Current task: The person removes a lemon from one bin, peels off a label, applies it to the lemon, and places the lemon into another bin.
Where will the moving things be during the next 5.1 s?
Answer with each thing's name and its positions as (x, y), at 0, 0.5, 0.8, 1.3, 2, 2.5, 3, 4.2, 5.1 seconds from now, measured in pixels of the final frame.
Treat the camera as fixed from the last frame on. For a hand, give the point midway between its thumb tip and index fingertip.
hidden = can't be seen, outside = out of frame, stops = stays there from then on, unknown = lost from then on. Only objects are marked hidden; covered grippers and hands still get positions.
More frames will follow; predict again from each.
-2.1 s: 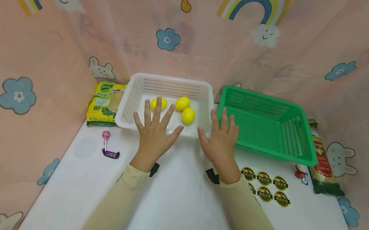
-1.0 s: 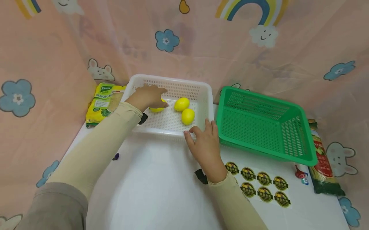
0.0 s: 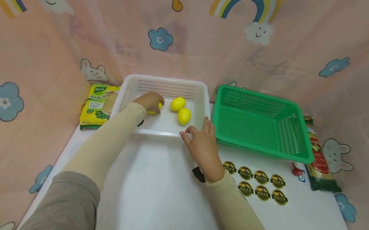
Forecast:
yellow lemon: (154, 107) (162, 97) (170, 112) (168, 147) (165, 158) (163, 157) (160, 160) stops
left hand: (167, 109) (175, 100) (185, 114) (182, 145) (177, 157) (179, 153) (228, 185) (240, 199) (238, 199)
right hand: (189, 133) (189, 133) (190, 133) (190, 133) (189, 132) (199, 132) (244, 153) (240, 169) (248, 167)

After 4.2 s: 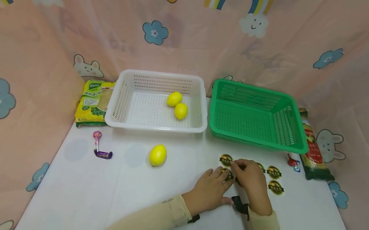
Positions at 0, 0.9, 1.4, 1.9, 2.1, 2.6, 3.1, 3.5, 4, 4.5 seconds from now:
yellow lemon: (158, 155) (158, 155) (158, 155) (160, 154) (159, 153) (157, 152) (168, 146) (174, 149) stops
round black and gold sticker: (226, 160) (231, 160) (237, 162) (208, 153) (197, 152) (186, 154) (183, 144) (173, 148) stops
left hand: (238, 191) (236, 190) (224, 177) (171, 154) (166, 154) (169, 148) (171, 141) (173, 139) stops
right hand: (237, 162) (245, 160) (250, 162) (222, 154) (211, 153) (202, 155) (199, 148) (190, 149) stops

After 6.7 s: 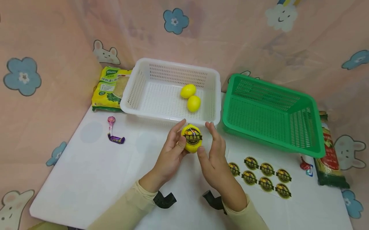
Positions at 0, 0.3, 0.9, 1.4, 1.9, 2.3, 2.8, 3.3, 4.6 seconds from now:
yellow lemon: (191, 139) (192, 139) (191, 139) (192, 139) (193, 139) (196, 140) (199, 140) (204, 133) hidden
round black and gold sticker: (193, 136) (192, 139) (192, 140) (192, 139) (194, 139) (196, 140) (200, 136) (205, 131) hidden
left hand: (191, 128) (194, 134) (193, 132) (194, 135) (197, 135) (200, 135) (202, 131) (208, 124) (256, 122)
right hand: (207, 133) (199, 135) (202, 135) (199, 136) (201, 136) (205, 137) (240, 131) (285, 138) (282, 141)

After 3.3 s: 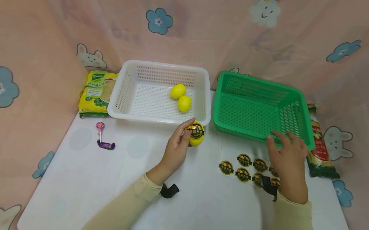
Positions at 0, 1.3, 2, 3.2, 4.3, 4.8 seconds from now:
yellow lemon: (195, 134) hidden (239, 118) (227, 109) stops
round black and gold sticker: (196, 131) hidden hidden (226, 105) stops
left hand: (198, 125) (247, 119) (251, 118) (193, 116) (191, 86) (188, 89)
right hand: (275, 134) (272, 137) (272, 136) (249, 121) (194, 124) (194, 124)

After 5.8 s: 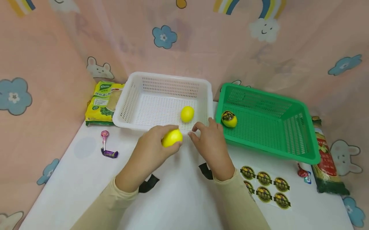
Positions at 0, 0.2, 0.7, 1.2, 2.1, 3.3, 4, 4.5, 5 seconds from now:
yellow lemon: (172, 139) (170, 153) (170, 154) (171, 153) (169, 156) (169, 156) (172, 156) (178, 154) (182, 151)
round black and gold sticker: (247, 172) (247, 172) (247, 172) (247, 172) (247, 172) (257, 167) (201, 151) (187, 152) (184, 153)
left hand: (185, 134) (181, 149) (179, 151) (187, 148) (246, 197) (243, 188) (183, 153) (188, 152) (188, 149)
right hand: (196, 133) (196, 133) (197, 133) (255, 139) (258, 174) (270, 169) (213, 151) (199, 152) (197, 152)

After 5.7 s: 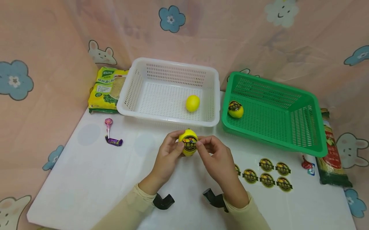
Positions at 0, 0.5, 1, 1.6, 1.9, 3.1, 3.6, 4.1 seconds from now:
yellow lemon: (188, 142) (187, 138) (191, 137) (191, 139) (192, 140) (192, 134) stops
round black and gold sticker: (190, 144) (188, 138) (189, 137) (189, 141) (191, 140) (193, 136) stops
left hand: (190, 137) (187, 132) (186, 129) (186, 131) (188, 132) (194, 134) stops
right hand: (202, 143) (206, 134) (192, 134) (189, 137) (192, 138) (204, 133) (200, 135) (205, 134)

